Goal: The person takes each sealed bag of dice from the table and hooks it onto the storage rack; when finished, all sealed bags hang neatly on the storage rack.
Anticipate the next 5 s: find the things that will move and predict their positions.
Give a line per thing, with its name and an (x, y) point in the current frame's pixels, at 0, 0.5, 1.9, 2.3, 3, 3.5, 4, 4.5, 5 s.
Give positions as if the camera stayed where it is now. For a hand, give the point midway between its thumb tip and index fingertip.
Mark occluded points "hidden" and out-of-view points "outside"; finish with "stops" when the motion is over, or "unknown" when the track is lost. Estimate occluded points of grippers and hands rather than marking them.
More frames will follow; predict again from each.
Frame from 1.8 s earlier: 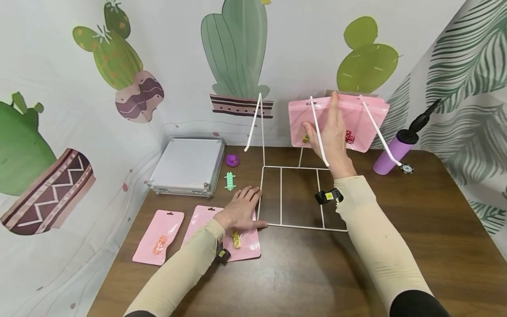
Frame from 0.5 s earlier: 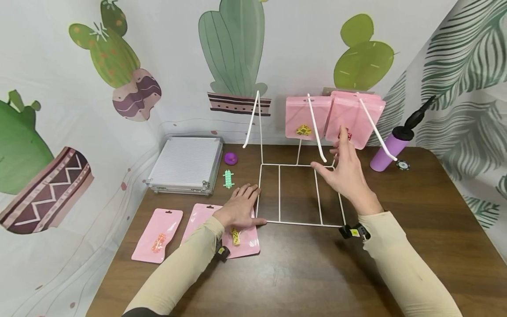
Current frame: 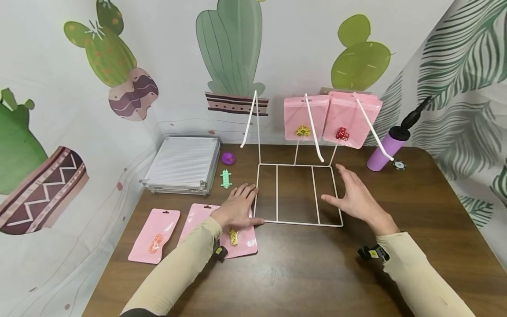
right hand: (331, 181) (335, 199) (336, 209) stops

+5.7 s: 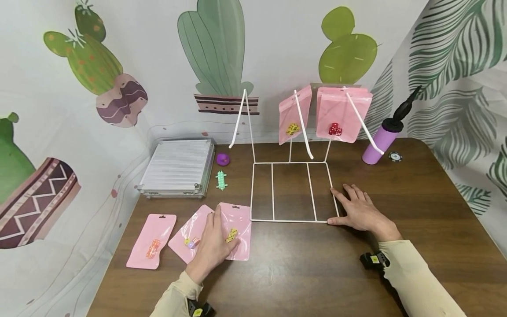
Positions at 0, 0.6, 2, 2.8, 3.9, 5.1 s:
pink bag of yellow dice: (234, 232) (233, 231) (257, 220) (293, 215) (310, 189) (305, 181)
left hand: (229, 224) (229, 223) (252, 213) (287, 208) (301, 184) (297, 172)

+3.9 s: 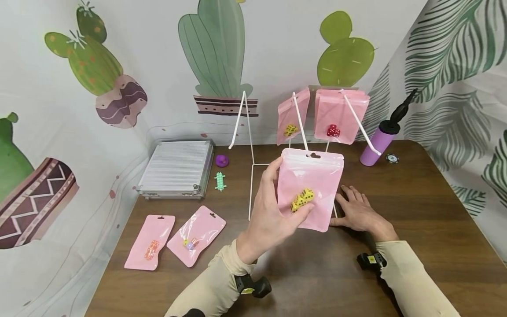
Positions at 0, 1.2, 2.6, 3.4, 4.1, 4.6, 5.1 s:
pink bag of yellow dice: (309, 189) (304, 182) (295, 122) stops
left hand: (300, 184) (296, 173) (285, 125) (265, 158) (222, 195) (202, 215) (196, 220)

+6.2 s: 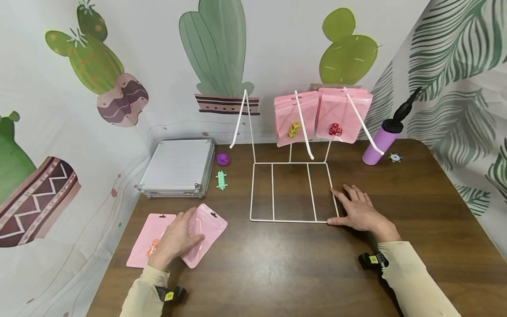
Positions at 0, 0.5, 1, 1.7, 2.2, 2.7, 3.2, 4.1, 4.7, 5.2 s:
pink bag of multicolored dice: (201, 235) (201, 232) (200, 226) (213, 206) (223, 184) (230, 174) (234, 170) (246, 120) (246, 119) (247, 115)
left hand: (199, 222) (198, 220) (196, 215) (206, 197) (214, 175) (221, 165) (226, 162) (240, 112) (240, 110) (236, 119)

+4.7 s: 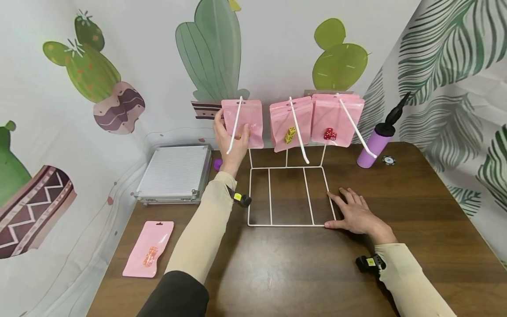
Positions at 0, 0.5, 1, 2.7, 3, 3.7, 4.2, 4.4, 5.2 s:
pink bag of orange dice: (149, 249) (149, 249) (149, 249) (150, 247) (151, 248) (150, 246) (152, 241) (156, 234) (195, 215)
left hand: (236, 116) (232, 124) (217, 154) (141, 243) (140, 244) (143, 242) (144, 236) (149, 230) (189, 211)

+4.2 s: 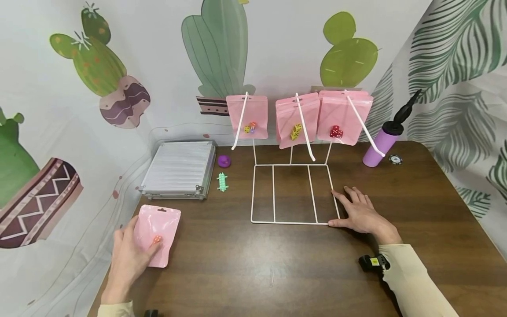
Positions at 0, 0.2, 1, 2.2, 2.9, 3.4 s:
pink bag of orange dice: (156, 236) (160, 229) (200, 211) (233, 180) (236, 178) (241, 151)
left hand: (149, 230) (154, 225) (193, 207) (227, 176) (230, 174) (235, 146)

